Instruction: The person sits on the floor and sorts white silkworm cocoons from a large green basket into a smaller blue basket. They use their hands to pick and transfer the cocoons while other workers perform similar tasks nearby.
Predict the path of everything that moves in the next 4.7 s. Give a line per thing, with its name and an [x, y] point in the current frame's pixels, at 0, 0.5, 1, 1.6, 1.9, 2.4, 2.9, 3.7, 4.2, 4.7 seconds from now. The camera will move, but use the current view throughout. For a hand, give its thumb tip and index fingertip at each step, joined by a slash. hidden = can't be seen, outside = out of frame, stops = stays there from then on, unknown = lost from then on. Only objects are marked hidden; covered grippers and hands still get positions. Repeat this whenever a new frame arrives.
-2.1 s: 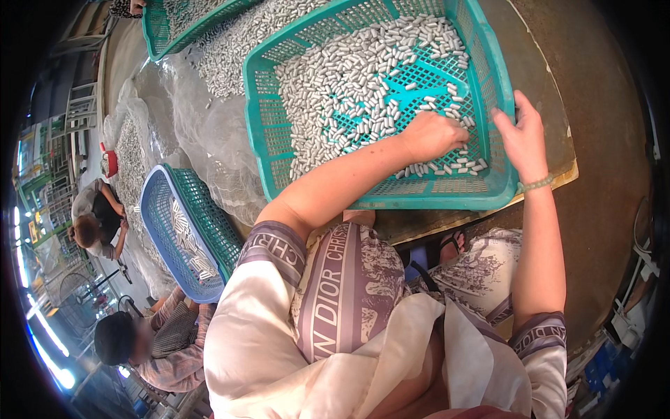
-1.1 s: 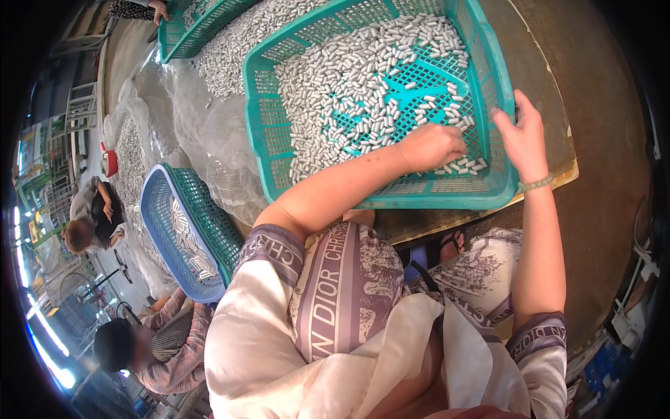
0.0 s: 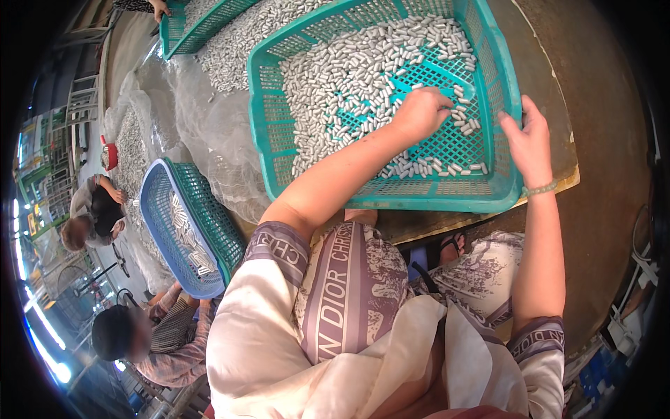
handful of white cocoons: [444, 107] [417, 116] [412, 135] [433, 167] [430, 166] [430, 165] [333, 114] [345, 110] [250, 93] [245, 103]
left hand: [448, 114]/[449, 107] [430, 128]/[431, 125] [426, 152]/[423, 151] [421, 175]/[421, 173] [416, 175]/[424, 174] [417, 177]/[420, 173] [350, 117]/[346, 114] [354, 112]/[351, 107] [260, 85]/[256, 86] [333, 95]/[333, 92]

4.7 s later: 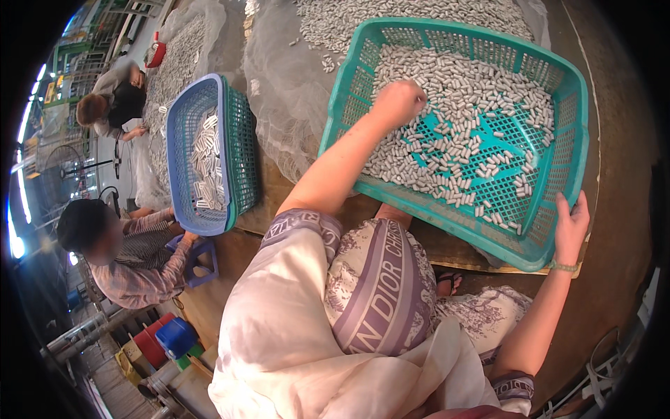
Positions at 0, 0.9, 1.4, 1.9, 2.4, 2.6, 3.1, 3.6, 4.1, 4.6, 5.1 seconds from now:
left hand: [419, 100]/[420, 97] [484, 120]/[499, 97] [489, 195]/[512, 180] [414, 133]/[399, 112] [467, 121]/[449, 111] [410, 123]/[386, 109] [437, 122]/[413, 116] [418, 130]/[393, 125] [404, 136]/[381, 130] [419, 156]/[394, 146] [416, 188]/[444, 166]

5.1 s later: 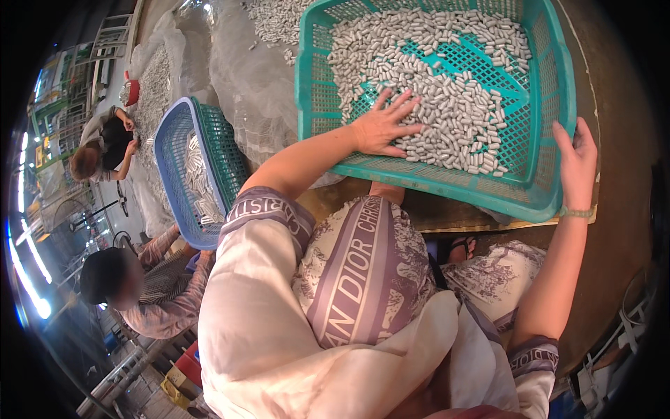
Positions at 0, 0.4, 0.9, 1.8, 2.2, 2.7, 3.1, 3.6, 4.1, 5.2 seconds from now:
left hand: [403, 157]/[426, 128] [481, 84]/[496, 62] [464, 165]/[487, 152] [505, 126]/[525, 110] [415, 128]/[426, 98] [430, 65]/[432, 46] [365, 114]/[355, 109] [411, 147]/[409, 140] [408, 142]/[413, 136] [414, 141]/[416, 136]

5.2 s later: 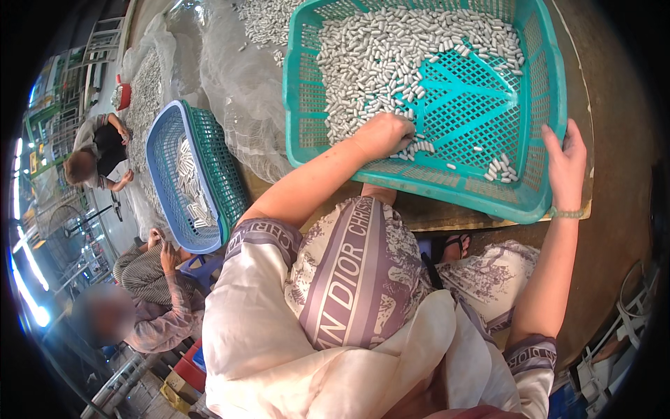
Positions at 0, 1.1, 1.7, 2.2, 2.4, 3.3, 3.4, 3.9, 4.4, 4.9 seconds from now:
handful of white cocoons: [406, 137] [414, 135] [394, 137] [403, 134] [409, 141] [259, 75] hidden hidden hidden hidden
left hand: [405, 141]/[407, 136] [414, 143]/[425, 141] [393, 144]/[396, 139] [406, 147]/[408, 140] [407, 149]/[410, 142] [270, 73]/[264, 69] [273, 75]/[264, 66] [418, 99]/[395, 79] [441, 144]/[455, 107] [379, 113]/[386, 83]

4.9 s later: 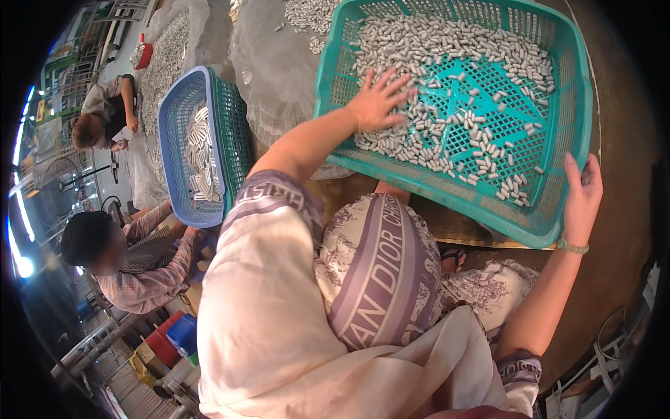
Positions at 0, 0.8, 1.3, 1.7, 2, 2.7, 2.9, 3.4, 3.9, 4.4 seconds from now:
left hand: [404, 118]/[416, 91] [434, 162]/[456, 144] [482, 114]/[492, 85] [459, 103]/[467, 94] [422, 70]/[411, 47] [405, 42]/[382, 23] [439, 47]/[418, 25] [408, 50]/[390, 31] [456, 80]/[458, 55] [448, 118]/[431, 102]

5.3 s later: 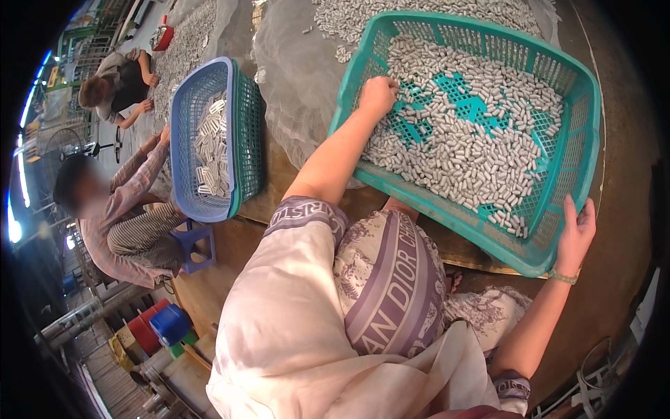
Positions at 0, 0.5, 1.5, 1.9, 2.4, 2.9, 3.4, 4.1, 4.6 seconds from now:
handful of white cocoons: [394, 90] [394, 75] [403, 108] [410, 113] [404, 110] [406, 118] [333, 64] hidden hidden
left hand: [398, 89]/[397, 86] [398, 78]/[400, 79] [411, 116]/[408, 112] [413, 116]/[412, 111] [413, 119]/[406, 114] [411, 125]/[410, 120] [337, 65]/[334, 57] [425, 89]/[423, 86] [426, 90]/[424, 86]

